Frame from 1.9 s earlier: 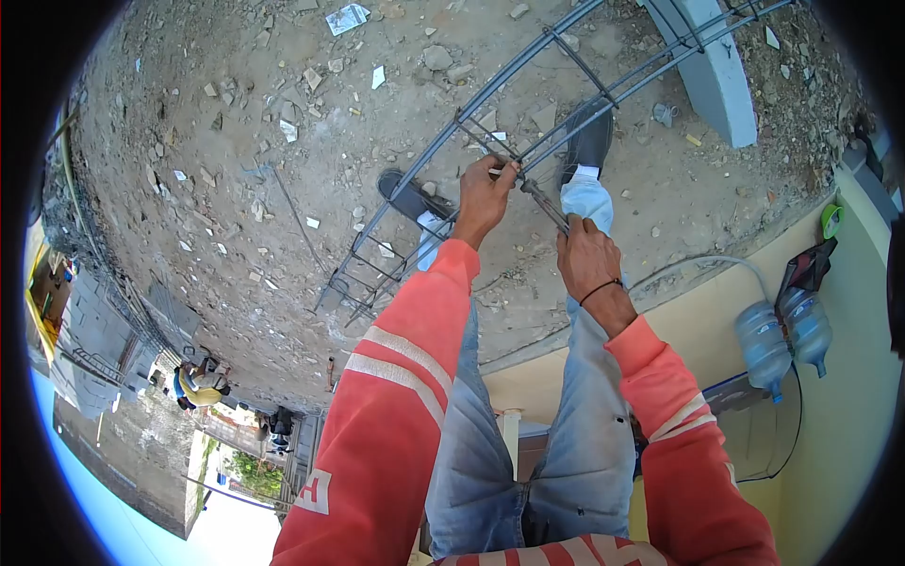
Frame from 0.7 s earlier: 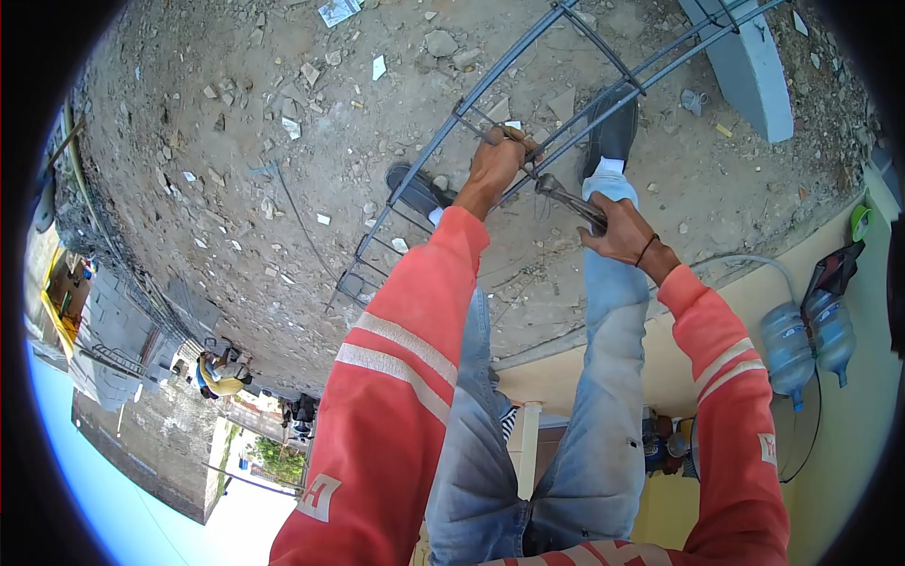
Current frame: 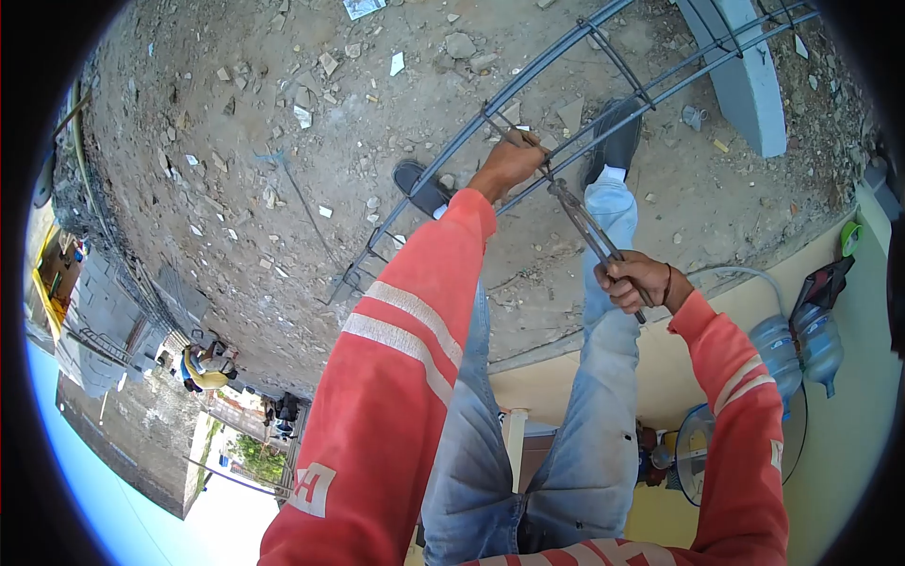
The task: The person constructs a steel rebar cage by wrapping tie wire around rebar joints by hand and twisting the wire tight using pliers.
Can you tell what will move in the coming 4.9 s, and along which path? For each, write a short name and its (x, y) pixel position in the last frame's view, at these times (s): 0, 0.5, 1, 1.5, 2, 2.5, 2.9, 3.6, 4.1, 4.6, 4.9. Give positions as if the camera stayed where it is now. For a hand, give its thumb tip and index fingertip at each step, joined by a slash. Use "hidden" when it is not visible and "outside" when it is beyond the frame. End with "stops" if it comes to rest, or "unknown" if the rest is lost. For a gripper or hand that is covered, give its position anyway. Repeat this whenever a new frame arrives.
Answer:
long-handled steel pliers: (590, 235) (592, 221) (599, 215) (593, 225) (594, 220) (592, 239) (592, 242) (620, 251) (689, 37) (685, 17) (685, 17)
thin tie wire: (544, 167) (544, 166) (546, 167) (546, 173) (537, 173) (554, 193) (558, 192) (590, 209) (534, 191) (664, 210) (675, 199)
left hand: (540, 151)/(532, 146) (539, 149)/(531, 145) (546, 152)/(531, 147) (546, 172)/(540, 169) (536, 172)/(529, 177) (553, 192)/(564, 192) (559, 183)/(570, 173) (591, 206)/(589, 216) (533, 175)/(549, 185) (659, 214)/(658, 226) (620, 225)/(622, 254)
right hand: (596, 274)/(600, 278) (602, 245)/(618, 240) (625, 242)/(637, 215) (596, 259)/(610, 261) (604, 256)/(602, 250) (590, 267)/(591, 259) (603, 263)/(576, 260) (616, 304)/(582, 270) (704, 74)/(711, 43) (685, 209)/(677, 202) (757, 178)/(748, 172)

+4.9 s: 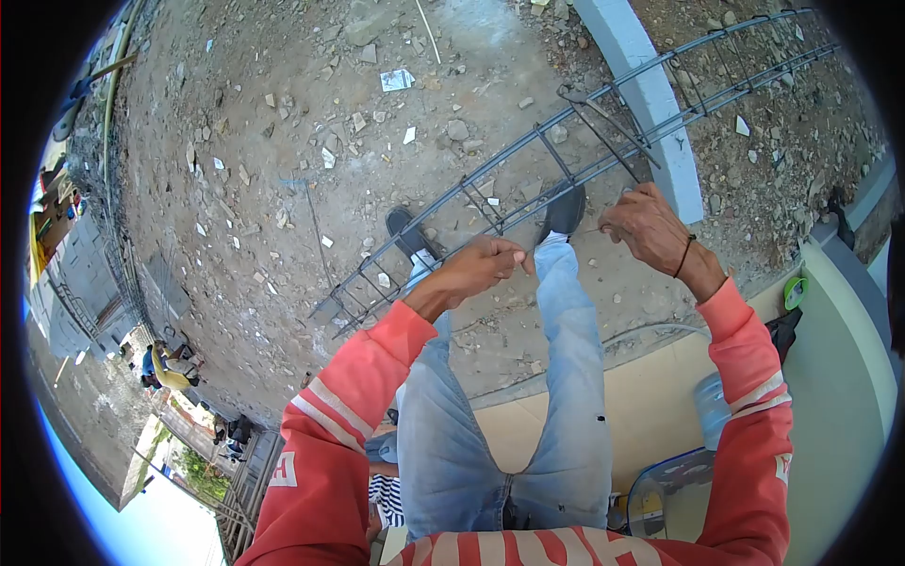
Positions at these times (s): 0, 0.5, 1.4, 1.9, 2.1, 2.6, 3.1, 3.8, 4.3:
thin tie wire: (559, 242) (477, 290) (465, 191) (462, 180) (463, 178) (469, 179) (465, 188) (436, 194) (466, 192)
left hand: (525, 255)/(528, 274) (455, 289)/(463, 287) (457, 178)/(456, 178) (457, 182)/(455, 179) (460, 183)/(459, 180) (461, 181)/(461, 184) (461, 183)/(458, 183) (457, 195)/(452, 189) (457, 187)/(454, 188)
right hand: (615, 228)/(610, 225) (494, 295)/(487, 293) (469, 206)/(469, 210) (470, 168)/(476, 167) (470, 165)/(477, 155) (481, 187)/(469, 182) (470, 193)/(473, 189) (437, 185)/(442, 184) (477, 206)/(485, 218)

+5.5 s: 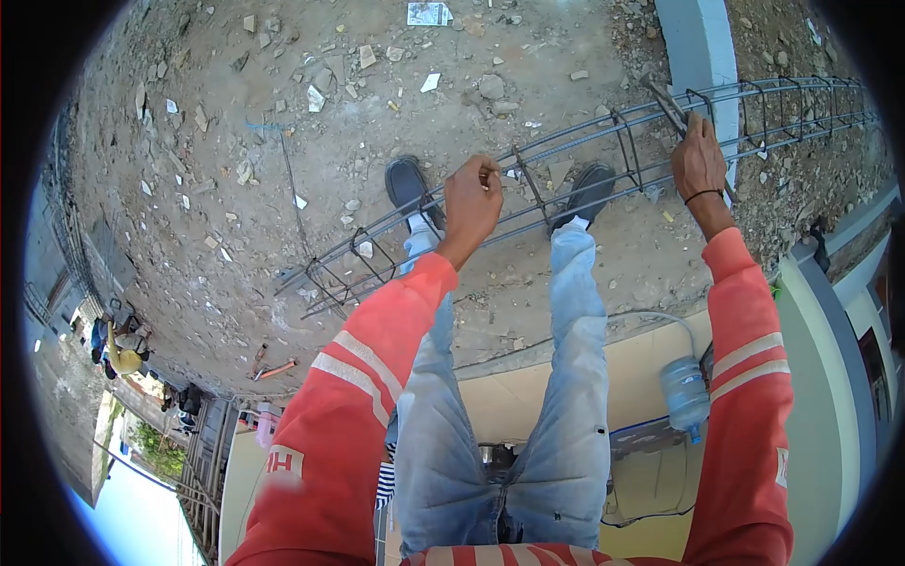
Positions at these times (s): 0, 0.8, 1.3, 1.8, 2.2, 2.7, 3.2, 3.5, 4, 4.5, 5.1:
long-handled steel pliers: (682, 125) (576, 153) (554, 149) (547, 154) (551, 208) (574, 205) (575, 189) (569, 191) (571, 198) (541, 208) (577, 199)
thin tie wire: (502, 170) (532, 175) (528, 174) (529, 174) (532, 170) (541, 168) (522, 171) (524, 170) (521, 172) (525, 172) (535, 166)
left hand: (497, 180)/(498, 171) (533, 172)/(540, 177) (531, 172)/(542, 179) (528, 172)/(538, 180) (536, 162)/(569, 180) (557, 160)/(571, 160) (505, 157)/(530, 167) (509, 159)/(528, 167) (509, 162)/(520, 166) (518, 170)/(531, 189) (544, 159)/(561, 163)
right hand: (687, 140)/(691, 122) (605, 164)/(609, 162) (587, 147)/(589, 145) (579, 153)/(583, 142) (546, 230)/(558, 207) (596, 231)/(606, 220) (620, 222)/(618, 192) (604, 220)/(605, 194) (591, 234)/(606, 220) (557, 247)/(578, 228) (596, 230)/(621, 223)

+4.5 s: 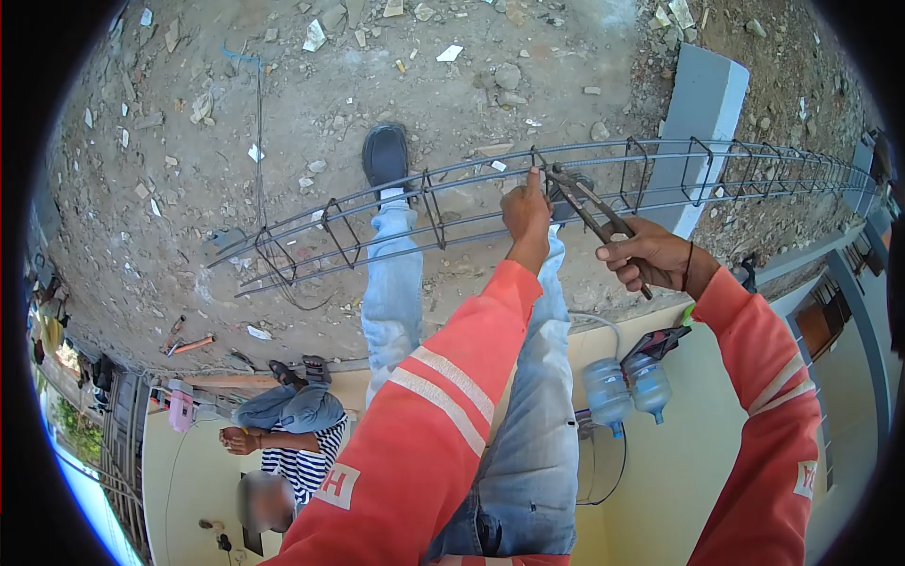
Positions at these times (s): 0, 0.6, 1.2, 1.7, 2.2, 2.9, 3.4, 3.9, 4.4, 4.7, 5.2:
long-handled steel pliers: (594, 219) (606, 213) (597, 218) (585, 213) (584, 216) (551, 232) (649, 231) (726, 183) stops
thin tie wire: (543, 173) (563, 171) (555, 168) (557, 165) (550, 167) (543, 186) (559, 192) (649, 241) (646, 249) (625, 234) (632, 162)
left hand: (539, 169)/(542, 189) (578, 168)/(588, 175) (577, 164)/(584, 166) (573, 158)/(580, 160) (573, 166)/(579, 166) (545, 190)/(554, 191) (561, 184)/(562, 191) (656, 224)/(653, 225) (657, 229)/(653, 224) (630, 204)/(627, 204) (623, 148)/(612, 143)
right hand: (598, 258)/(611, 243) (611, 244)/(633, 242) (606, 250)/(620, 245) (613, 239)/(627, 237) (600, 251)/(619, 233) (577, 274)/(553, 261) (665, 278)/(683, 253) (725, 223)/(736, 212) (648, 264)/(641, 258) (635, 246)/(625, 247) (647, 185)/(643, 184)

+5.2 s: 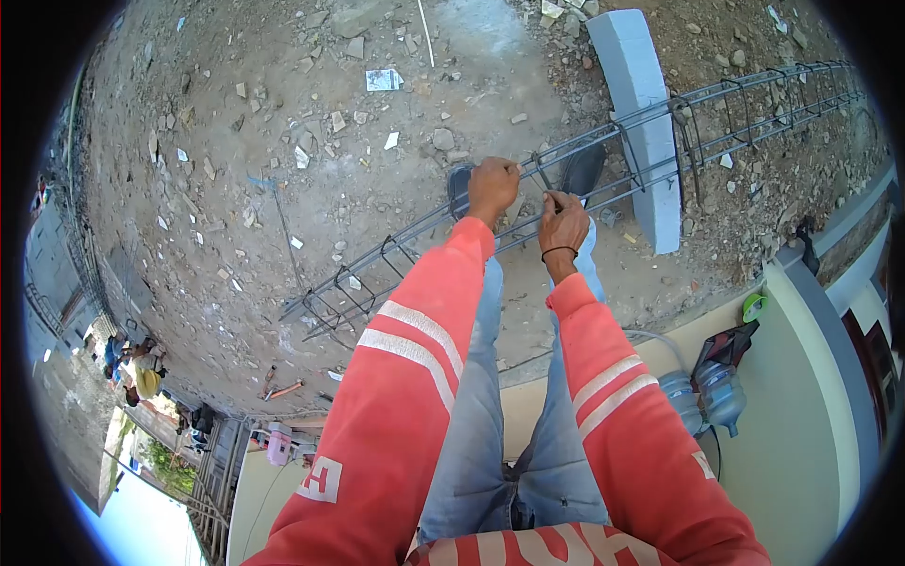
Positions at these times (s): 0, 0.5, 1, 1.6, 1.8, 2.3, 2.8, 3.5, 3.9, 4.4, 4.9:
thin tie wire: (532, 180) (540, 166) (538, 156) (542, 162) (542, 162) (543, 172) (543, 173) (545, 171) (545, 173) (536, 174) (538, 166)
left hand: (519, 170)/(512, 170) (535, 157)/(532, 157) (539, 165)/(534, 160) (533, 162)/(528, 161) (539, 163)/(532, 163) (542, 170)/(537, 164) (535, 174)/(537, 164) (537, 170)/(537, 165) (537, 170)/(539, 166) (532, 177)/(533, 169) (533, 176)/(532, 172)
right hand: (549, 197)/(550, 196) (544, 180)/(546, 188) (532, 147)/(543, 147) (557, 173)/(550, 147) (550, 172)/(540, 157) (549, 171)/(551, 170) (553, 183)/(558, 175) (553, 174)/(561, 171) (543, 180)/(552, 183) (540, 184)/(547, 176) (543, 161)/(546, 165)

